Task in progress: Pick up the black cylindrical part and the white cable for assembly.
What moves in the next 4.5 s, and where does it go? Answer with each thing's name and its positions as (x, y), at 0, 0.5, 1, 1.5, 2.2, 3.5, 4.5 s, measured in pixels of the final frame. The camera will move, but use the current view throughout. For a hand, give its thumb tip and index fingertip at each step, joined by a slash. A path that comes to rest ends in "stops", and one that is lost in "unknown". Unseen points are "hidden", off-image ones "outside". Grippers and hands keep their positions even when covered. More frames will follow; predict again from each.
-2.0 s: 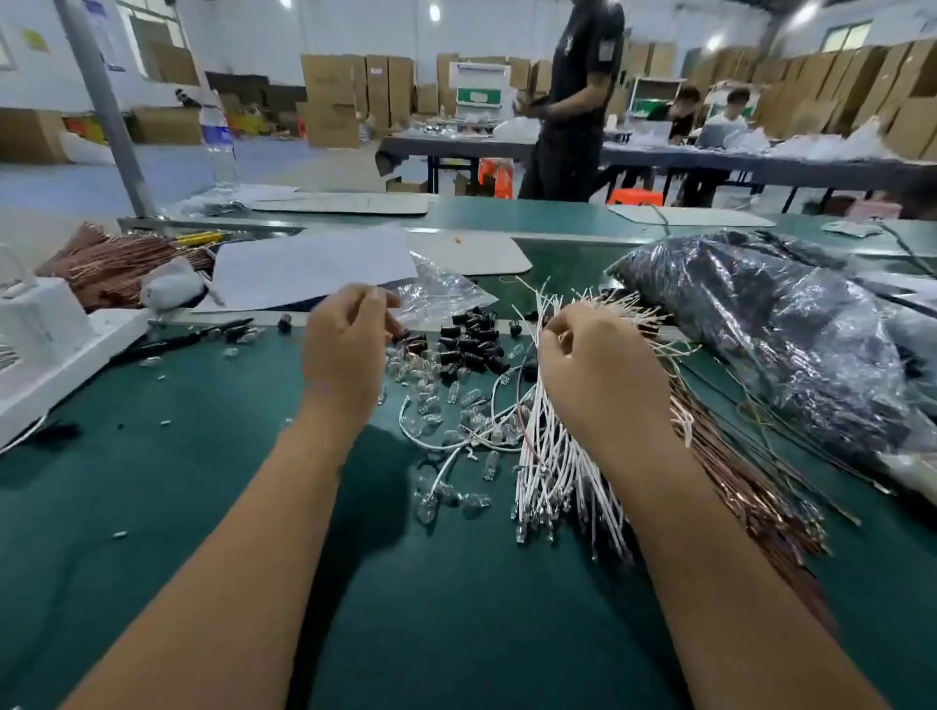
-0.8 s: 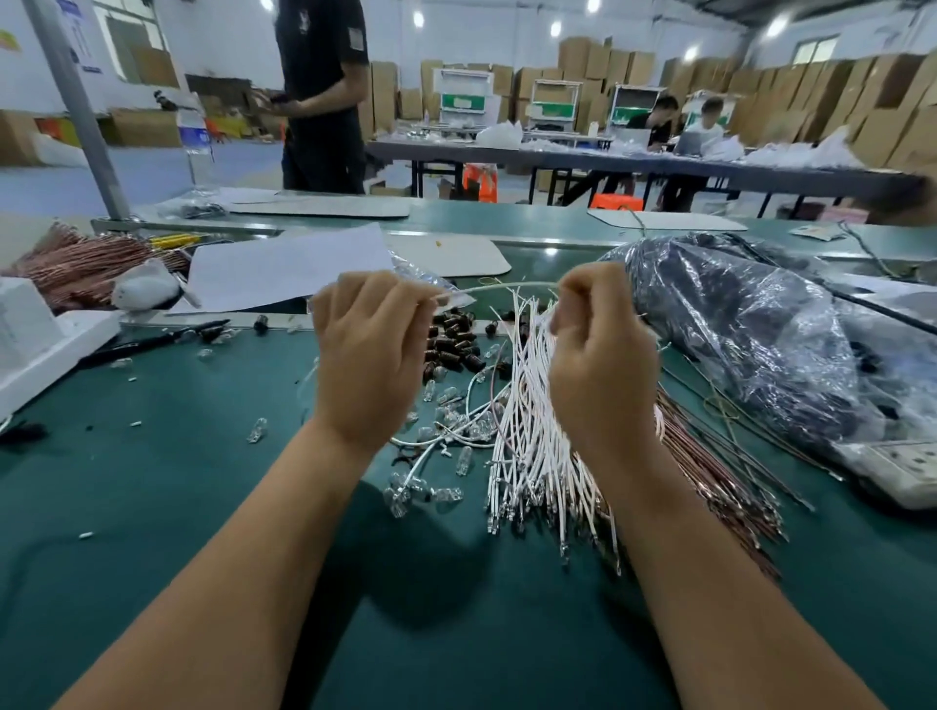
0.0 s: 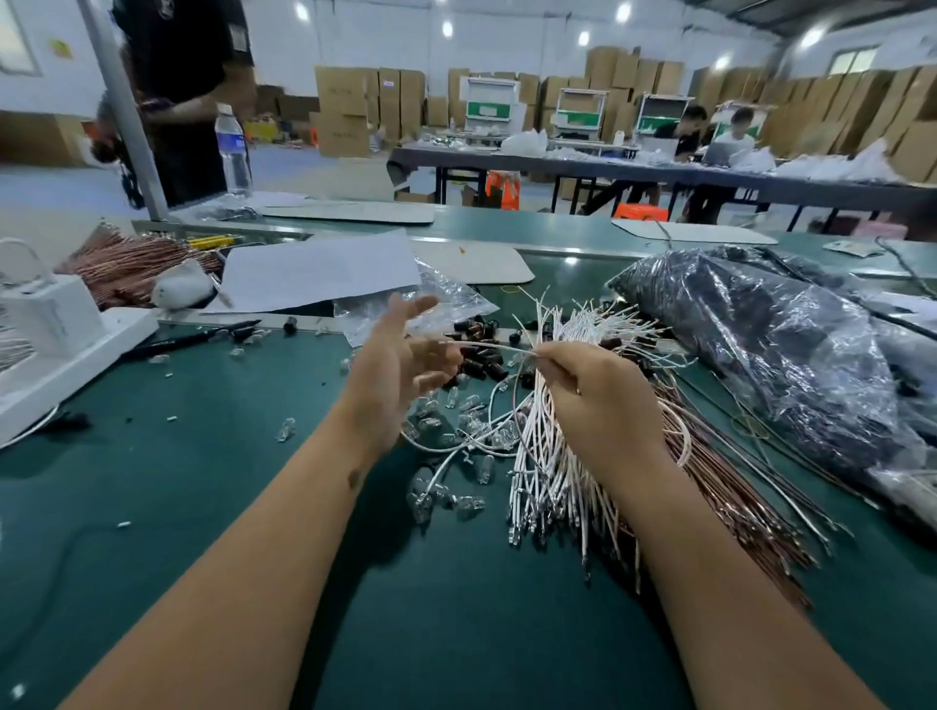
white cable with metal terminal: (512, 348) (515, 354) (690, 411) (667, 398) (669, 403) (668, 403) (651, 399)
black cylindrical socket: hidden hidden hidden hidden (411, 315) (478, 337) (502, 354)
left hand: (411, 299)/(450, 308) (455, 343)/(459, 356) (441, 339)/(446, 331) (451, 368)/(468, 360) (410, 323)/(423, 307) (469, 349)/(470, 327) (493, 368)/(498, 324)
right hand: (541, 355)/(527, 356) (541, 360)/(524, 348) (549, 357)/(547, 367) (506, 331)/(499, 338) (518, 366)/(500, 353) (517, 359)/(503, 359) (516, 356)/(506, 346)

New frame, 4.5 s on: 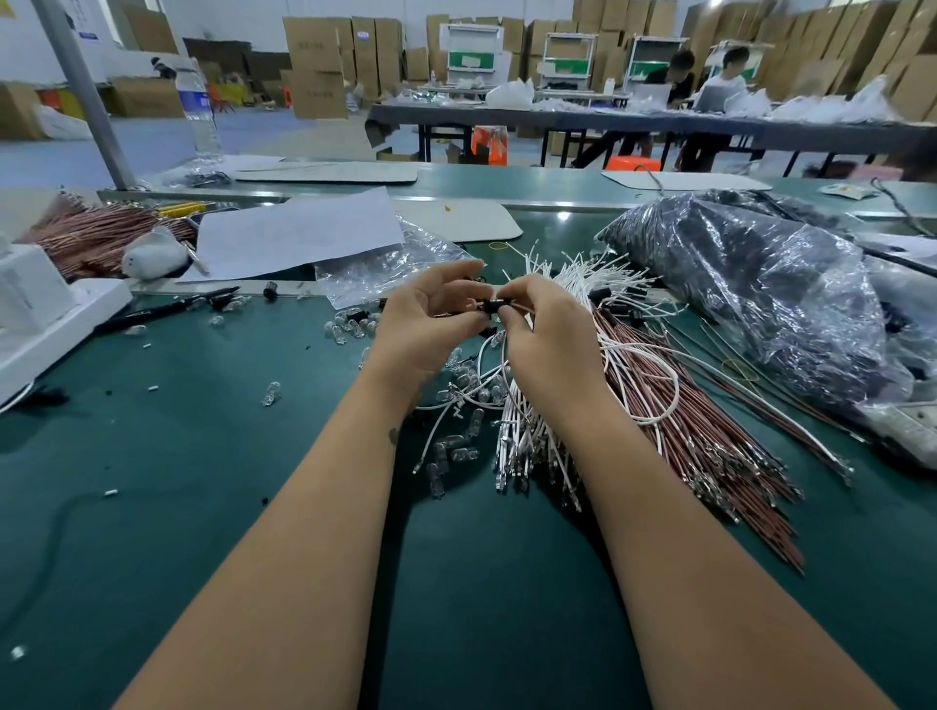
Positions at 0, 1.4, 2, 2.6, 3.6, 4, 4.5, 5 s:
white cable with metal terminal: (644, 344) (321, 343) (326, 404) (321, 408) (319, 418) (306, 436) (294, 442) (254, 444)
black cylindrical socket: (490, 306) (530, 299) (488, 306) (486, 304) (498, 294) (511, 291) (502, 301) (477, 304)
left hand: (482, 321)/(485, 274) (416, 308)/(423, 263) (468, 308)/(480, 302) (463, 308)/(470, 306) (488, 303)/(490, 302) (484, 302)/(494, 289) (484, 308)/(491, 300) (463, 300)/(469, 291)
right hand: (505, 307)/(495, 298) (546, 309)/(532, 299) (504, 314)/(502, 297) (522, 294)/(515, 292) (511, 299)/(509, 284) (503, 302)/(507, 288) (522, 293)/(523, 293) (660, 362)/(659, 366)

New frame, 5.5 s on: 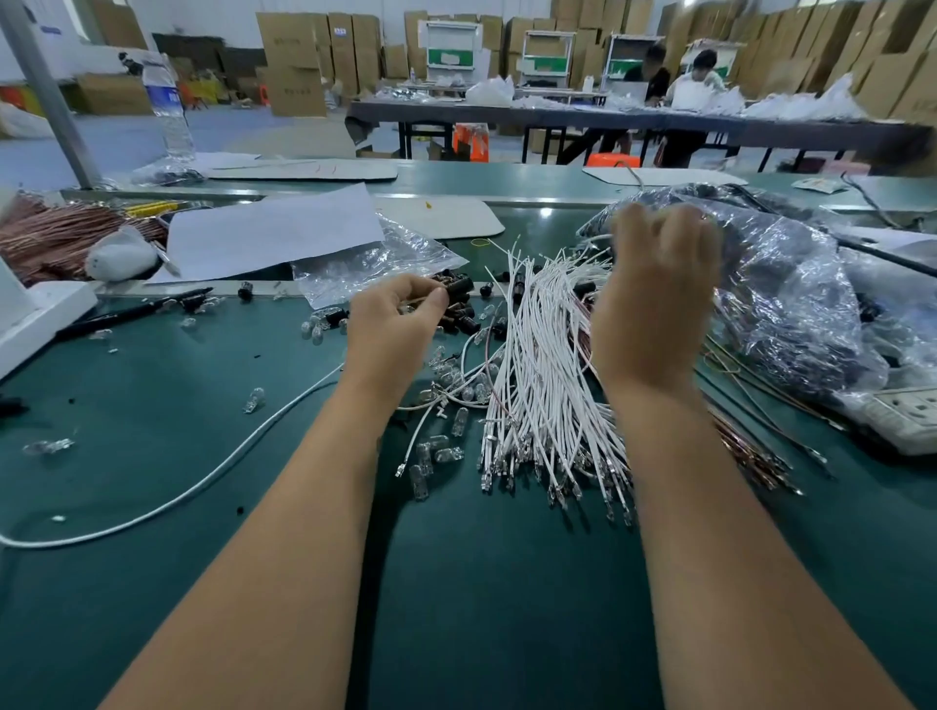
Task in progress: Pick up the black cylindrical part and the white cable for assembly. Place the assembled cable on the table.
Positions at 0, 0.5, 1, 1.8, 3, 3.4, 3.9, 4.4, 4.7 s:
white cable with metal terminal: (234, 454) (243, 381) (270, 349) (238, 372) (246, 358) (249, 359) (237, 350) (235, 369) (240, 401)
black cylindrical socket: (458, 288) (460, 267) (494, 291) (456, 293) (456, 294) (461, 303) (473, 300) (481, 294) (481, 300)
brown cable with metal terminal: hidden (622, 355) (536, 325) (408, 409) (400, 418) (399, 413) (433, 304) (331, 364) (319, 371)
left hand: (443, 292)/(453, 297) (444, 276)/(454, 280) (476, 302)/(487, 310) (439, 295)/(449, 296) (437, 296)/(455, 292) (444, 299)/(454, 307) (453, 307)/(466, 294) (453, 303)/(463, 282) (445, 307)/(453, 303)
right hand: (655, 239)/(626, 228) (513, 289)/(490, 275) (626, 281)/(592, 269) (584, 275)/(555, 254) (498, 284)/(497, 282) (505, 305)/(488, 297) (485, 304)/(475, 286) (494, 296)/(480, 290) (493, 306)/(478, 299)

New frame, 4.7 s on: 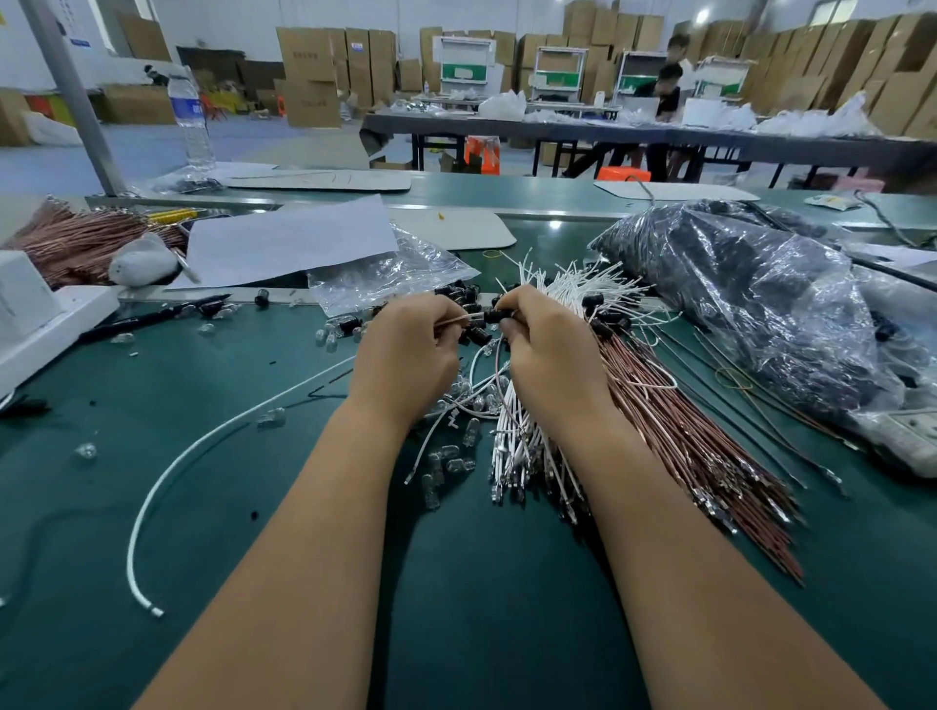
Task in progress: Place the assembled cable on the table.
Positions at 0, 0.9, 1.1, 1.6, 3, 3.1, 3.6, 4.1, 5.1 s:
white cable with metal terminal: (256, 408) (249, 418) (244, 420) (246, 420) (228, 424) (219, 428) (213, 433) (224, 430) (227, 435)
black cylindrical socket: (495, 315) (487, 314) (481, 312) (498, 321) (488, 312) (462, 297) (464, 302) (475, 316) (484, 325)
brown cable with metal terminal: (334, 381) (329, 395) (323, 396) (335, 396) (306, 399) stops
left hand: (459, 321)/(467, 316) (469, 325)/(475, 317) (463, 322)/(473, 321) (484, 333)/(482, 339) (474, 329)/(485, 326) (454, 313)/(462, 316) (445, 312)/(449, 315) (458, 329)/(470, 334) (470, 333)/(474, 331)
right hand: (507, 320)/(492, 313) (520, 298)/(515, 314) (515, 303)/(510, 315) (513, 305)/(511, 314) (495, 308)/(499, 304) (476, 326)/(475, 333) (452, 377)/(462, 368) (503, 308)/(498, 309) (510, 321)/(503, 314)

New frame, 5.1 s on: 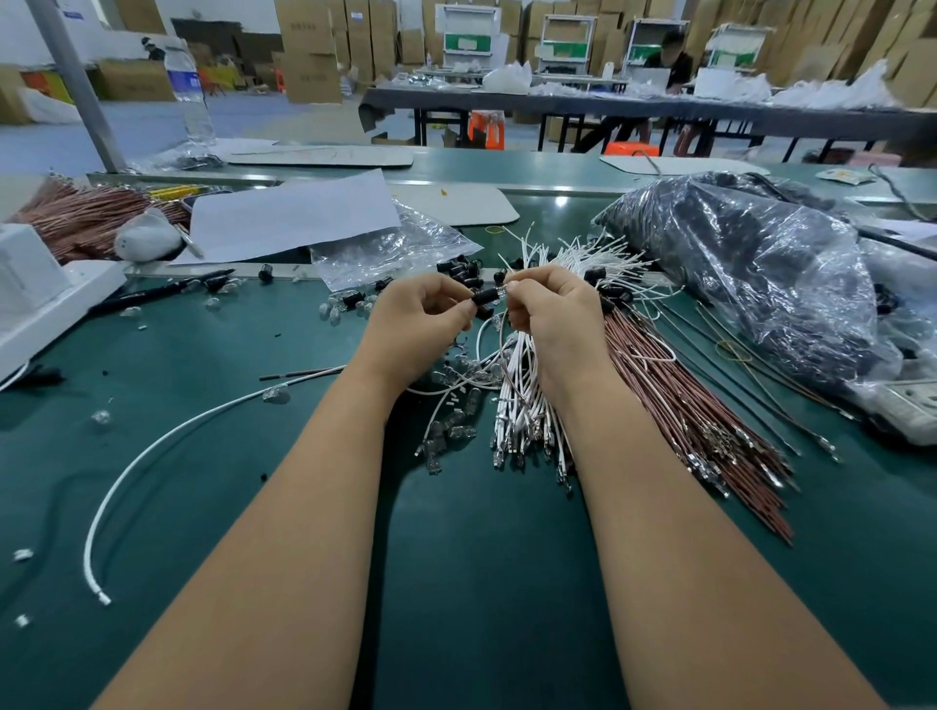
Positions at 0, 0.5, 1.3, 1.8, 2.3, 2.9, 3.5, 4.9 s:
white cable with metal terminal: (234, 403) (238, 403) (244, 410) (242, 414) (248, 415) (254, 414) (242, 411) (261, 412)
black cylindrical socket: (485, 296) (488, 290) (492, 299) (494, 295) (493, 294) (466, 271) (459, 256) (486, 292)
left hand: (470, 304)/(475, 302) (473, 299)/(478, 298) (477, 305)/(479, 290) (481, 304)/(479, 289) (479, 297)/(480, 295) (466, 283)/(480, 273) (447, 279)/(461, 278) (468, 294)/(475, 300)
right hand: (511, 292)/(503, 284) (507, 270)/(500, 285) (506, 278)/(510, 294) (517, 278)/(511, 293) (517, 267)/(516, 287) (455, 287)/(460, 259) (467, 277)/(488, 270) (511, 272)/(512, 285)

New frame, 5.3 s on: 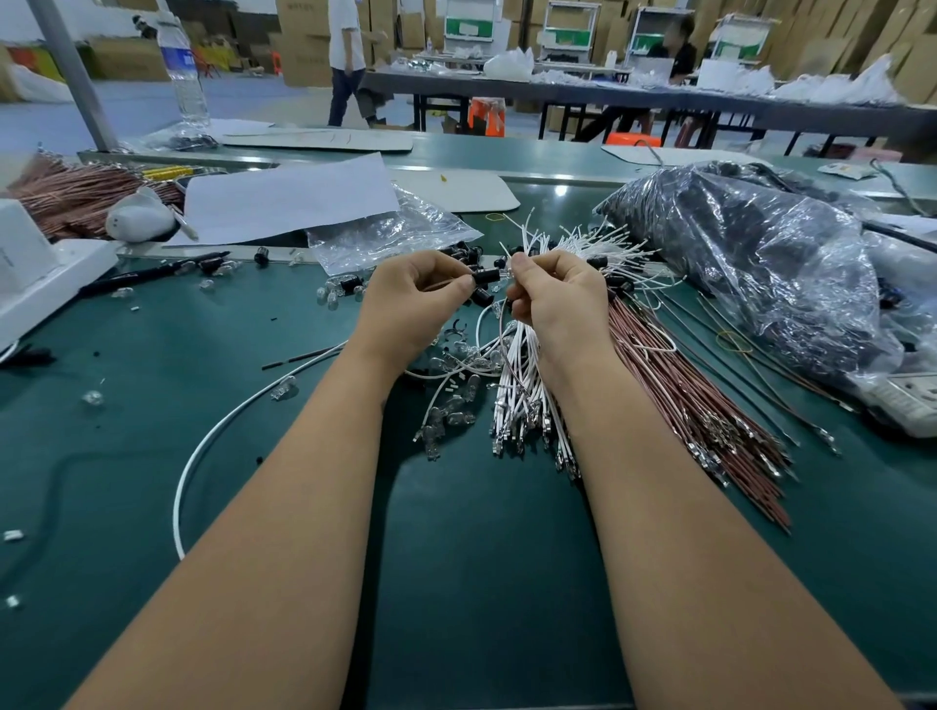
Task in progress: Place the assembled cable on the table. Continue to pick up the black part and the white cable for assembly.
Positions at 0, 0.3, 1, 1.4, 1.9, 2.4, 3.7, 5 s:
right hand: (512, 258)/(515, 271) (507, 258)/(508, 272) (496, 270)/(502, 280) (500, 267)/(504, 281) (504, 262)/(509, 280) (506, 271)/(504, 262) (506, 267)/(506, 271) (500, 280)/(500, 287)

